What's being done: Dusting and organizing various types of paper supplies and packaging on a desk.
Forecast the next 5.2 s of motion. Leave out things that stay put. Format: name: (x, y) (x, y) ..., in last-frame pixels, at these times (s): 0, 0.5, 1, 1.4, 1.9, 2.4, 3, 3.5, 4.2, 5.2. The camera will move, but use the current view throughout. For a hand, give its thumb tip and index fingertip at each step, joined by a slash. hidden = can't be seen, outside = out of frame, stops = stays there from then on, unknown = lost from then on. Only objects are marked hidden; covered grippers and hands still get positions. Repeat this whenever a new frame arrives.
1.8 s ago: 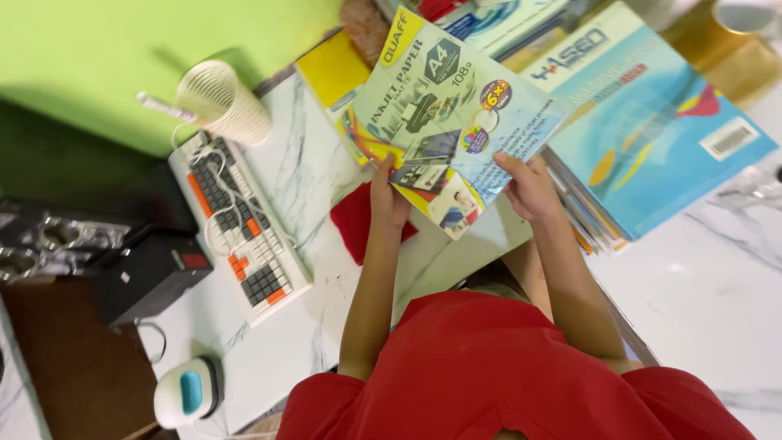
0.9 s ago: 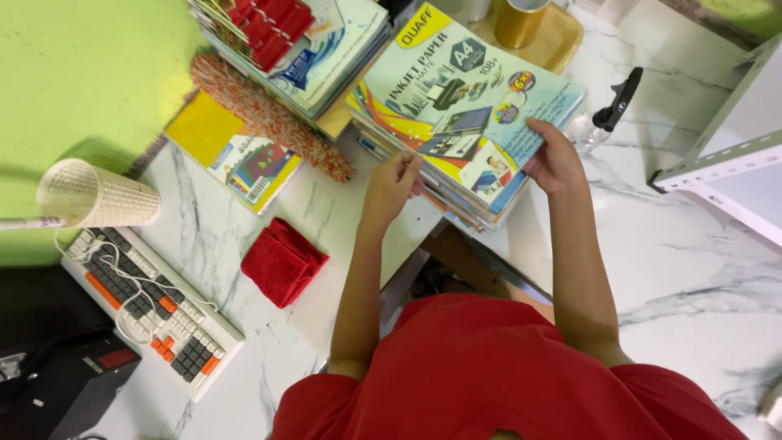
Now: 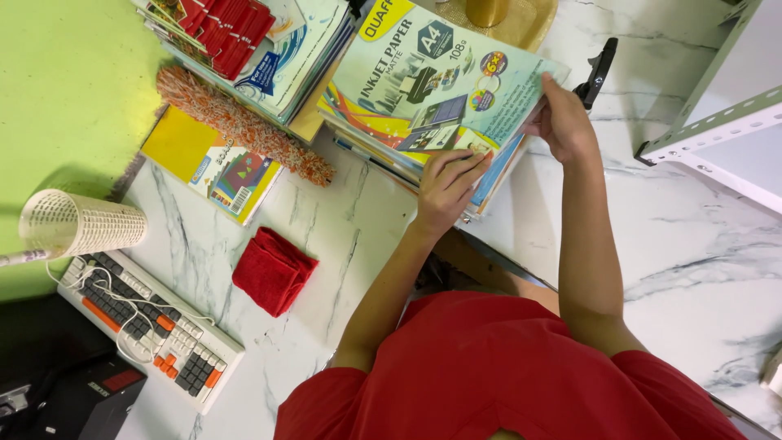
orange and white fluffy duster: (242, 123) (242, 123) (242, 123) (242, 123) (242, 123) (242, 123) (242, 123) (252, 131) (230, 183) (265, 106)
left hand: (476, 180)/(488, 158) (473, 166)/(481, 143) (477, 177)/(492, 154) (475, 184)/(492, 165) (485, 196)/(493, 169) (427, 191)/(427, 178) (287, 219)/(272, 210) (257, 215)/(229, 215) (272, 193)/(222, 192) (254, 198)/(223, 180)
right hand: (543, 77)/(517, 93) (558, 83)/(568, 75) (541, 61)/(543, 50) (533, 54)/(532, 63) (545, 62)/(542, 51) (407, 132)/(398, 116) (308, 169)/(287, 141) (320, 177)/(309, 162) (302, 192)/(286, 175) (317, 136)/(300, 118)

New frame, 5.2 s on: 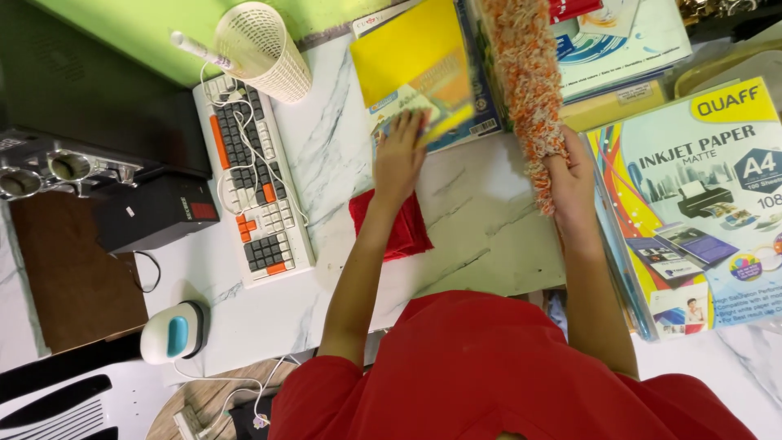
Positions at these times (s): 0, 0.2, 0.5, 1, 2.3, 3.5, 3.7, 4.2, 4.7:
orange and white fluffy duster: (528, 86) (497, 86) (389, 117) (356, 174) (484, 84) (484, 84) (484, 84) (468, 48) (468, 77)
yellow mirror board paper pack: (413, 76) (356, 78) (371, 95) (365, 101) (758, 213) (709, 183) stops
left hand: (426, 147)/(417, 112) (360, 123)/(369, 124) (329, 155)/(338, 137) (323, 165)/(334, 151) (657, 343)/(735, 297) (623, 266)/(642, 241) (541, 207)/(557, 183) (426, 165)/(416, 143) (407, 133)/(380, 114)
right hand: (545, 155)/(545, 124) (535, 160)/(529, 133) (473, 182)/(456, 167) (466, 215)/(439, 197) (780, 292)/outside (646, 249)/(665, 222) (542, 202)/(551, 174) (479, 116)/(485, 86) (496, 153)/(500, 128)

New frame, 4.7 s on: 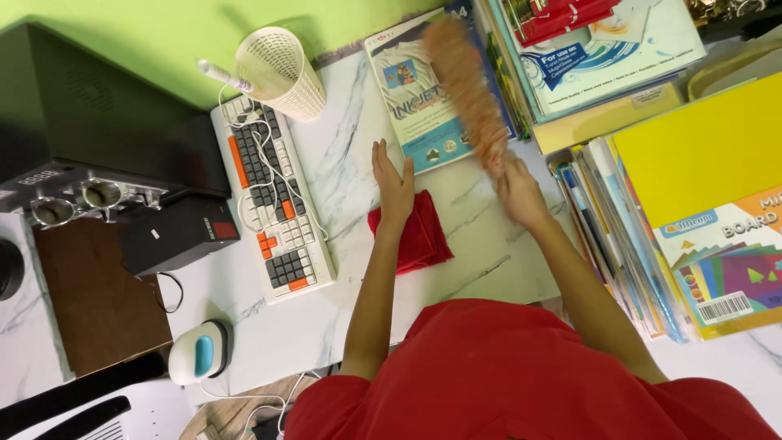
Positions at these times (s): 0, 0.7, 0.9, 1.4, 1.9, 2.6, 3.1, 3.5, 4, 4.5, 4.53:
orange and white fluffy duster: (472, 104) (475, 101) (484, 102) (519, 106) (388, 184) (445, 110) (476, 66) stops
blue and white T-shirt transfer paper pack: (428, 93) (428, 93) (424, 90) (420, 79) (418, 128) (404, 141) (418, 137) (517, 141) (710, 201) (765, 208) (767, 206)
left hand: (410, 159)/(382, 139) (467, 160)/(452, 118) (466, 151)/(455, 118) (398, 121)/(399, 124) (341, 176)/(357, 164) (364, 174)/(362, 159) (418, 182)/(405, 158) (524, 243)/(514, 185) (547, 160)/(533, 125) (656, 153)/(657, 102) (656, 153)/(657, 103)
right hand: (501, 175)/(504, 150) (511, 179)/(513, 147) (523, 189)/(528, 159) (539, 182)/(550, 147) (480, 220)/(457, 200) (488, 183)/(479, 160) (453, 204)/(473, 151) (533, 189)/(544, 157) outside outside outside

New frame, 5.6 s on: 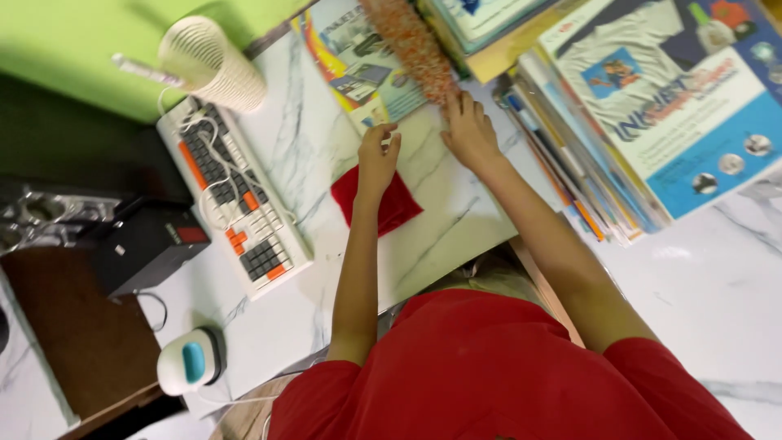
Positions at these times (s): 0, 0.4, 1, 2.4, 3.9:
orange and white fluffy duster: (412, 43) (354, 120) (382, 120) (458, 83) (461, 81)
left hand: (397, 134)/(394, 126) (353, 135)/(345, 130) (362, 126)/(331, 113) (400, 113)/(403, 92) (401, 108)/(403, 87)
right hand: (442, 134)/(447, 90) (410, 154)/(396, 136) (453, 168)/(441, 150) (501, 158)/(505, 126) (500, 154)/(507, 125)

